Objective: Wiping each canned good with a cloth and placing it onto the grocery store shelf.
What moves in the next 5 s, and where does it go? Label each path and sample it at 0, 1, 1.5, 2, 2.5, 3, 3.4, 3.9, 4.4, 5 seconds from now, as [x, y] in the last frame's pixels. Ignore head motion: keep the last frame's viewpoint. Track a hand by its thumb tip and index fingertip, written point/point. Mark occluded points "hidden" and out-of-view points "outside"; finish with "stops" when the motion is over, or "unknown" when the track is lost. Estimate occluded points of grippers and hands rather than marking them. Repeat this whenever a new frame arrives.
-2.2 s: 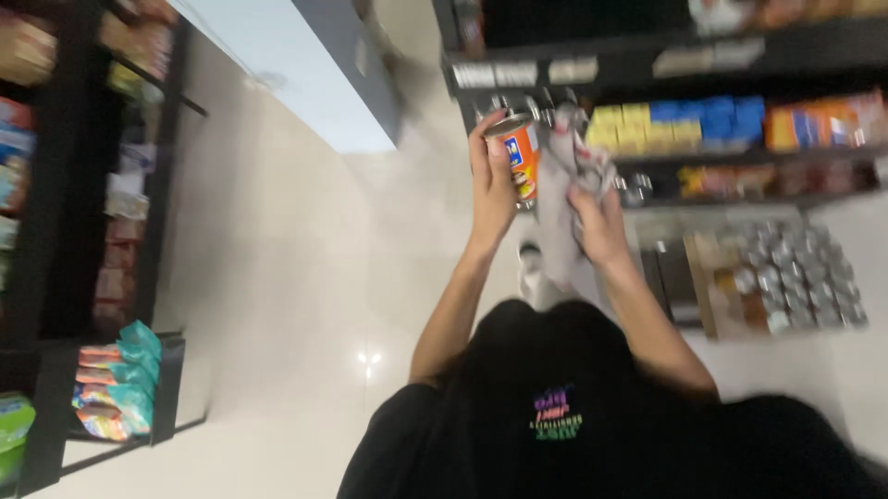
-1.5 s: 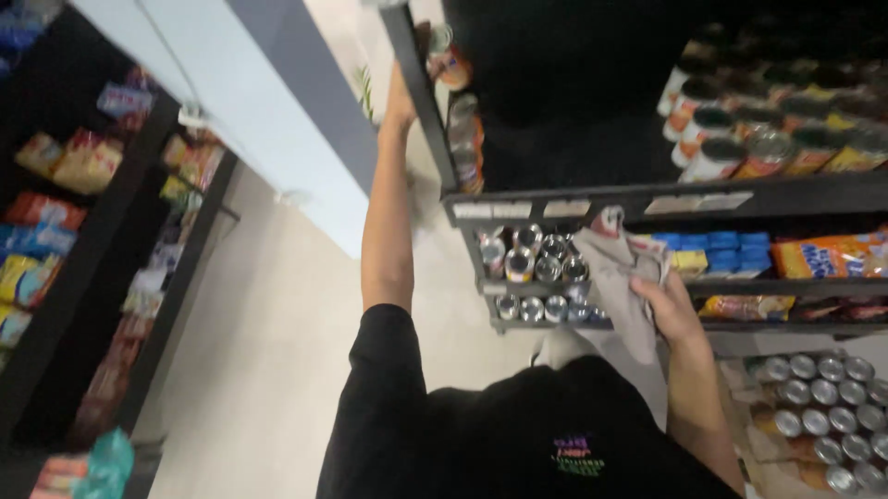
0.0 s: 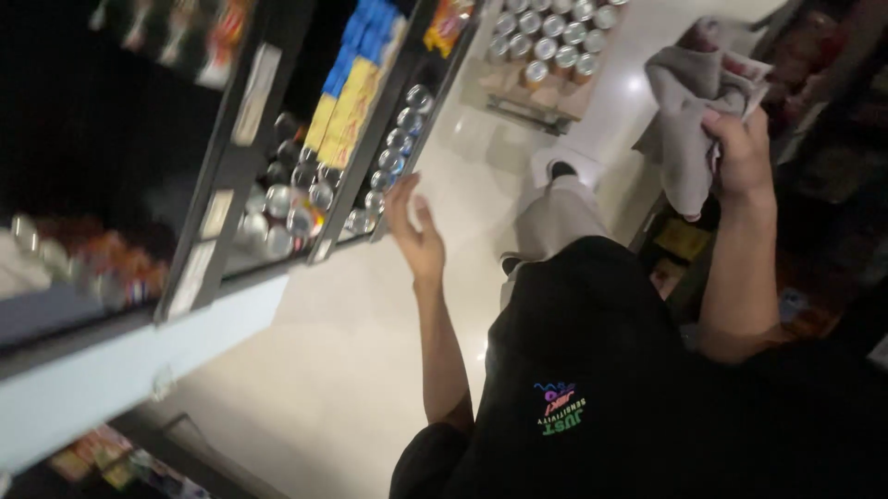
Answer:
gray cloth: [694, 111] [719, 109] [541, 57] [359, 301] [343, 253] [310, 220] [405, 215] [421, 210] [420, 183] [463, 153]
yellow can with blue logo: hidden [527, 91] [480, 100] [322, 319] [43, 466] [104, 251] [186, 239] [167, 238] [168, 229] [168, 229]
left hand: [421, 199]/[421, 180] [540, 87]/[525, 91] [470, 100]/[470, 86] [317, 340]/[306, 311] [69, 456]/outside [129, 272]/[55, 241] [183, 252]/[174, 236] [149, 258]/[136, 230] [83, 168]/[58, 156] [29, 228]/[31, 234]
right hand: [718, 120]/[713, 86] [719, 83]/[726, 112] [535, 68]/[551, 12] [364, 314]/[349, 274] [353, 262]/[317, 235] [323, 226]/[289, 196] [392, 233]/[400, 193] [425, 218]/[414, 193] [427, 190]/[414, 157] [472, 155]/[469, 140]

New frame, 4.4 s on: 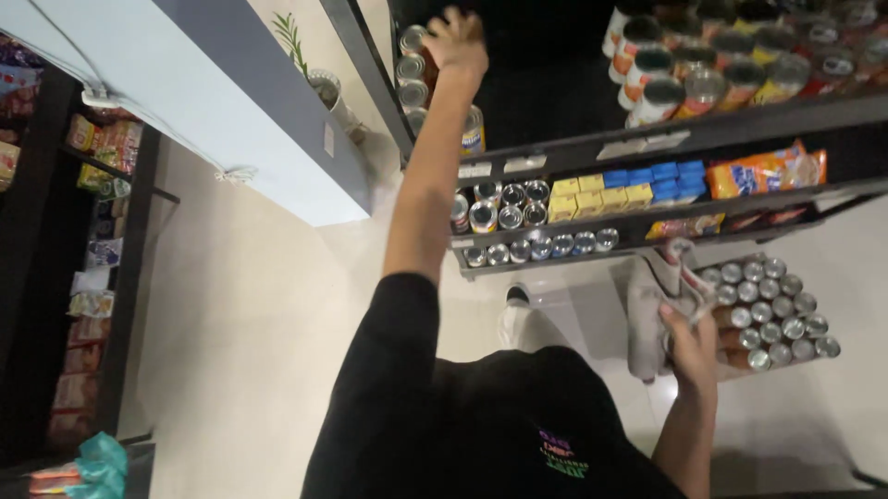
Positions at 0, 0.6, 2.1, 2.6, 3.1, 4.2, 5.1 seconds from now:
gray cloth: [663, 302] [687, 316] [704, 437] [810, 462] outside outside [875, 470]
left hand: [468, 47]/[467, 27] [394, 31]/[387, 35] [457, 99]/[434, 89] unknown
right hand: [669, 312]/[678, 284] [698, 326]/[698, 314] [717, 437]/[720, 419] [832, 443]/[822, 428] outside outside outside/[879, 470]

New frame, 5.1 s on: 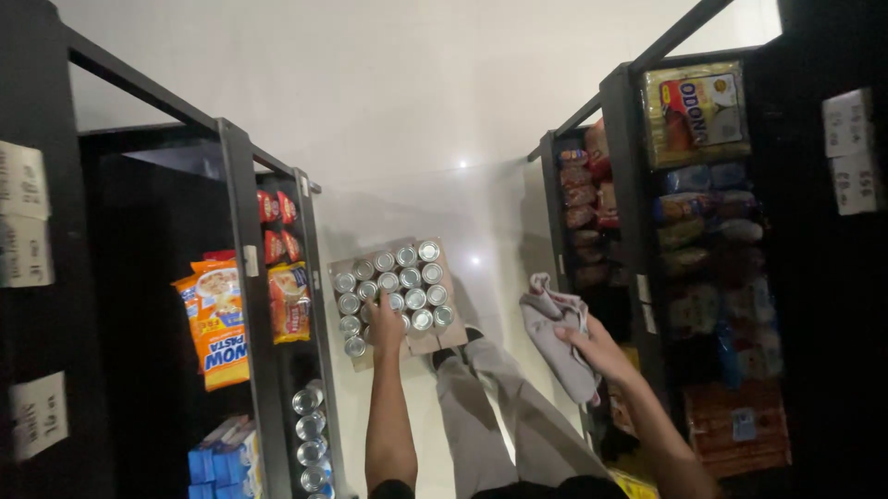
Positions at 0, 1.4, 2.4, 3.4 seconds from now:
gray cloth: [558, 340] [556, 365] [510, 379] outside
yellow-labeled can: hidden [394, 332] [373, 449] outside
left hand: [398, 312]/[384, 288] [408, 343]/[403, 322] [332, 464]/[345, 398] outside
right hand: [553, 333]/[555, 315] [558, 356]/[551, 339] [517, 378]/[490, 329] outside

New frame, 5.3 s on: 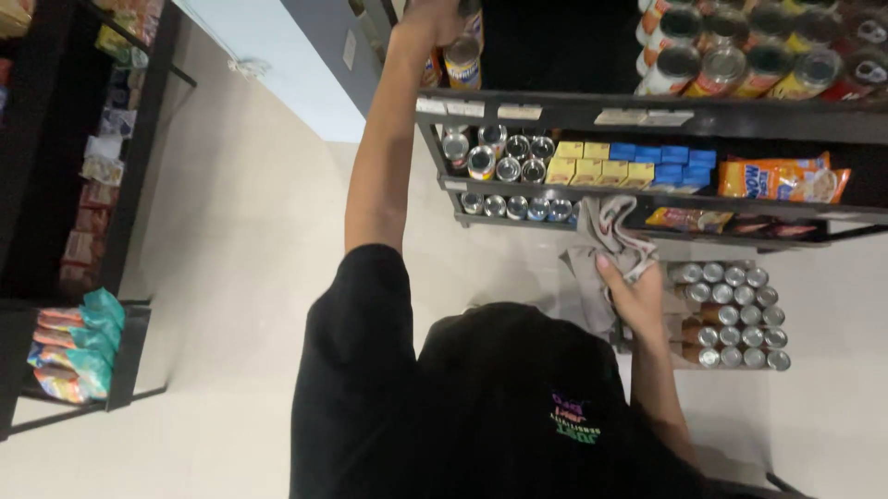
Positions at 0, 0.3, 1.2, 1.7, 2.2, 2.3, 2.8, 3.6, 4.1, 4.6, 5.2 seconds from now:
gray cloth: [608, 261] [597, 261] [629, 275] [671, 350] [826, 393] [852, 389] [887, 378] outside [827, 310] outside [882, 350]
yellow-labeled can: [469, 21] [464, 30] hidden hidden hidden hidden hidden [487, 48] stops
left hand: [458, 21]/outside [452, 34]/[470, 16] [543, 104]/[540, 63] [645, 351]/[660, 321] [838, 346]/[824, 359] [840, 313]/[846, 342] [887, 355]/outside outside [810, 258]/[812, 247] outside [881, 329]/[871, 304]
right hand: [601, 265]/[610, 238] [596, 265]/[606, 240] [607, 288]/[622, 271] [675, 350]/[700, 347] [844, 409]/outside outside outside outside outside outside [881, 369]/outside

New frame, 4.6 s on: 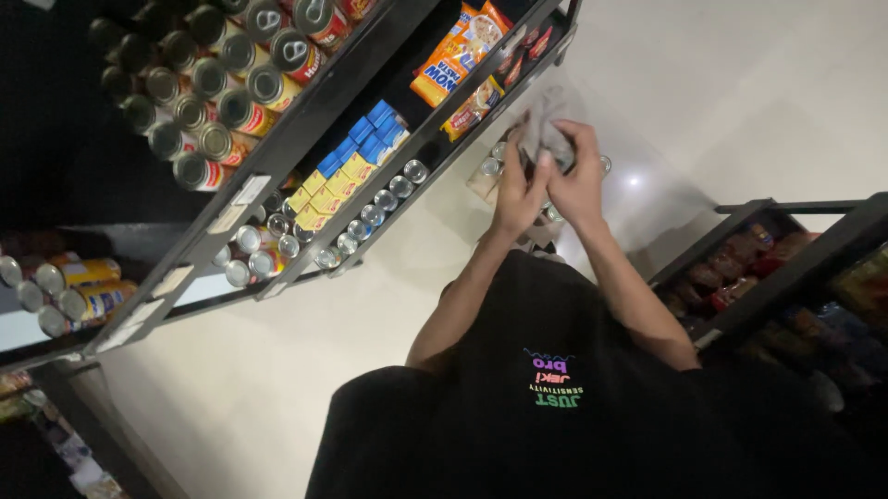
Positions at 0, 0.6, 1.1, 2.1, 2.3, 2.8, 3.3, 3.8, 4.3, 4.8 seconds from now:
gray cloth: [547, 128] [548, 173] [542, 150] [526, 172] [558, 152] [648, 188] [675, 256] [650, 195] [479, 190] [390, 342]
orange and yellow can with red logo: hidden hidden hidden hidden hidden hidden [534, 209] [540, 190] [430, 207] [346, 358]
left hand: [550, 160]/[528, 127] [527, 165]/[515, 144] [540, 167]/[516, 140] [516, 165]/[514, 168] [546, 152]/[535, 116] [575, 196]/[563, 176] [531, 221]/[531, 196] [536, 206]/[516, 176] [386, 213]/[411, 183] [304, 361]/[336, 334]
right hand: [537, 158]/[552, 126] [556, 190]/[568, 164] [537, 172]/[561, 151] [555, 186]/[529, 107] [568, 161]/[565, 101] [645, 191]/[701, 157] [676, 255]/[698, 238] [631, 202]/[658, 176] [481, 221]/[472, 151] [393, 364]/[374, 307]

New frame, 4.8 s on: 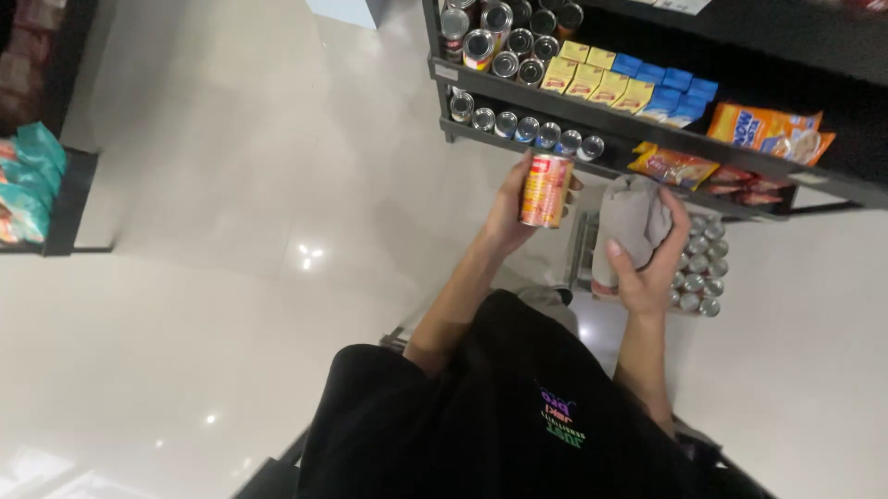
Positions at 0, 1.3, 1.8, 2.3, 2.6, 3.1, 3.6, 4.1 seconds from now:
gray cloth: [629, 229] [596, 175] [693, 209] [699, 160] [661, 164] [666, 124] [637, 139] [642, 110]
orange and yellow can with red logo: [545, 191] [542, 236] [618, 209] [609, 201] [618, 113] outside outside outside
left hand: [522, 151]/[565, 168] [528, 198]/[551, 193] [586, 167]/[616, 144] [598, 164]/[609, 177] [616, 77]/[612, 55] outside outside outside
right hand: [603, 243]/[662, 195] [549, 195]/[611, 168] [641, 222]/[709, 180] [647, 195]/[725, 148] [631, 179]/[682, 137] [648, 139]/[694, 95] [628, 147]/[669, 118] [631, 117]/[676, 82]

